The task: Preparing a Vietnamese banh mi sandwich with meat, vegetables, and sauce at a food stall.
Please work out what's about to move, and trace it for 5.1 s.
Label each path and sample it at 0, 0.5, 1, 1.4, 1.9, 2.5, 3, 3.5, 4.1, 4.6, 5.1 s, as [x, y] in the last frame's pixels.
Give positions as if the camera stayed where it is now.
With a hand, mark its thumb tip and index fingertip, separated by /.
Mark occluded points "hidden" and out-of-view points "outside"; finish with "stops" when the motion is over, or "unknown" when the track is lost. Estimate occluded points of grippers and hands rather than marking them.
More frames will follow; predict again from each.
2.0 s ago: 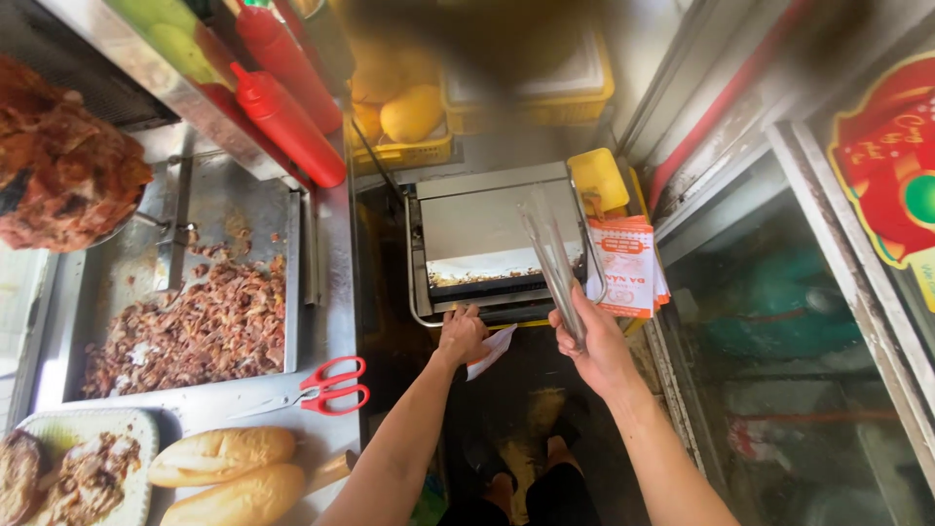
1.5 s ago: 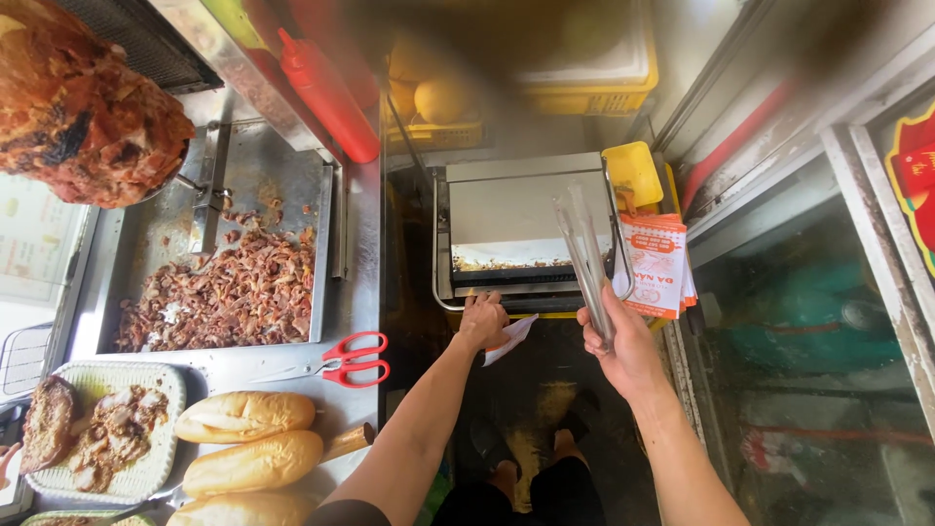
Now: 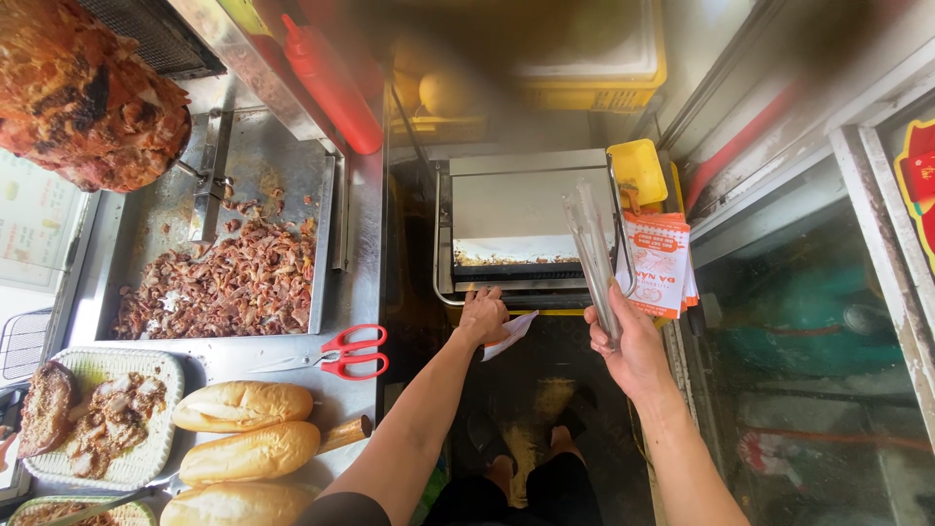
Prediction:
metal tongs: [595, 264] [592, 262] [605, 264] [611, 249] [608, 255] [602, 256] [613, 262] [612, 265] [608, 269] [592, 261] [589, 265]
right hand: [620, 289]/[597, 295] [618, 288]/[597, 298] [624, 289]/[606, 290] [629, 280]/[604, 287] [628, 283]/[605, 287] [628, 282]/[604, 268] [633, 281]/[610, 277] [634, 282]/[613, 287] [630, 287]/[609, 292] [613, 289]/[594, 275] [610, 288]/[593, 287]

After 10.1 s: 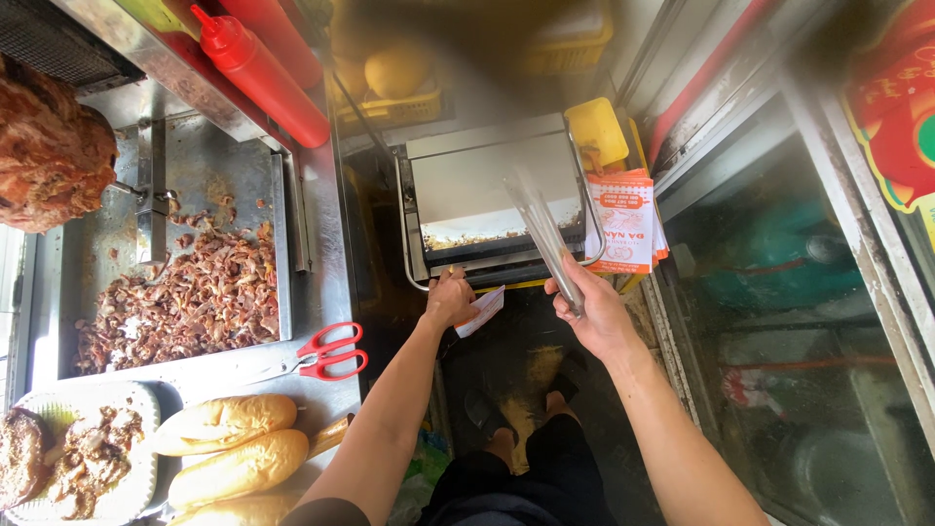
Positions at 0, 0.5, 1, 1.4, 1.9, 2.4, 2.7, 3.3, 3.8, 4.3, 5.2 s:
metal tongs: [546, 241] [546, 242] [546, 242] [548, 242] [559, 274] [526, 278] [504, 263] [618, 354] [647, 313] [450, 305] outside
white and orange paper sandwich bag: [479, 310] [480, 311] [481, 310] [481, 311] [473, 303] [461, 171] [455, 159] [461, 266] [475, 328] [214, 345] outside
steel sandwich press lid: [494, 196] [495, 195] [495, 196] [495, 196] [496, 192] [504, 129] [493, 120] [496, 182] [494, 218] [471, 263] [471, 263]
toasted banh mi sandwich: hidden hidden hidden hidden hidden [480, 208] [470, 197] [542, 287] [555, 266] [303, 346] outside
left hand: [476, 316]/[473, 305] [476, 316]/[473, 305] [477, 316]/[474, 305] [477, 317]/[475, 306] [474, 303]/[455, 295] [480, 175]/[458, 126] [473, 163]/[457, 98] [459, 268]/[443, 270] [465, 331]/[461, 326] [224, 360]/[215, 352] outside
right hand: [571, 259]/[551, 260] [571, 260]/[552, 264] [571, 259]/[550, 261] [572, 258]/[551, 259] [589, 302]/[567, 302] [539, 296]/[535, 298] [512, 276]/[508, 279] [642, 371]/[628, 374] [693, 333]/[673, 326] [506, 293]/[484, 290] outside

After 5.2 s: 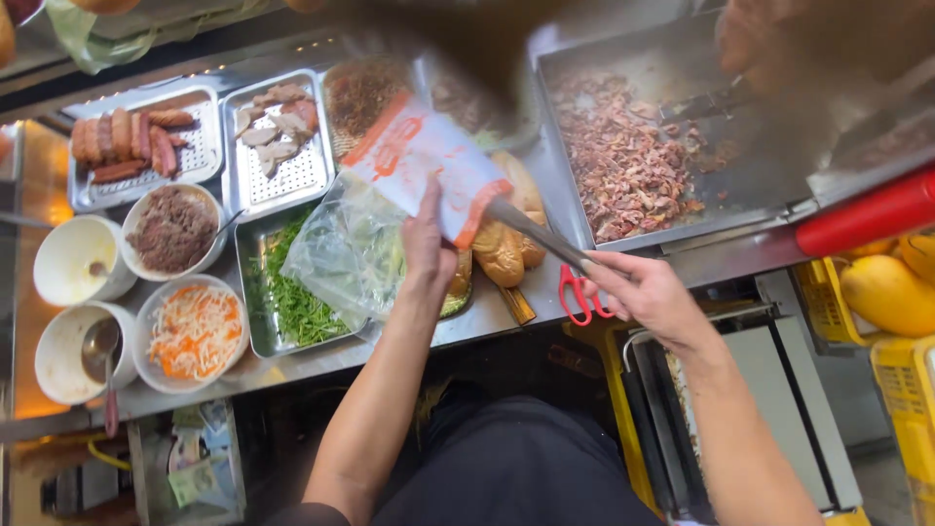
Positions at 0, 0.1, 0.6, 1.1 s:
metal tongs: [538, 234] [573, 230] [654, 218] [654, 218]
white and orange paper sandwich bag: [425, 168] [381, 188] [500, 258] [449, 276]
toasted banh mi sandwich: [443, 180] [396, 202] [461, 314] [389, 308]
left hand: [432, 180]/[439, 172] [390, 194]/[398, 183] [488, 284]/[499, 274] [352, 237]/[350, 233]
right hand: [597, 271]/[581, 258] [612, 268]/[600, 255] [539, 289]/[526, 271] [481, 291]/[478, 279]

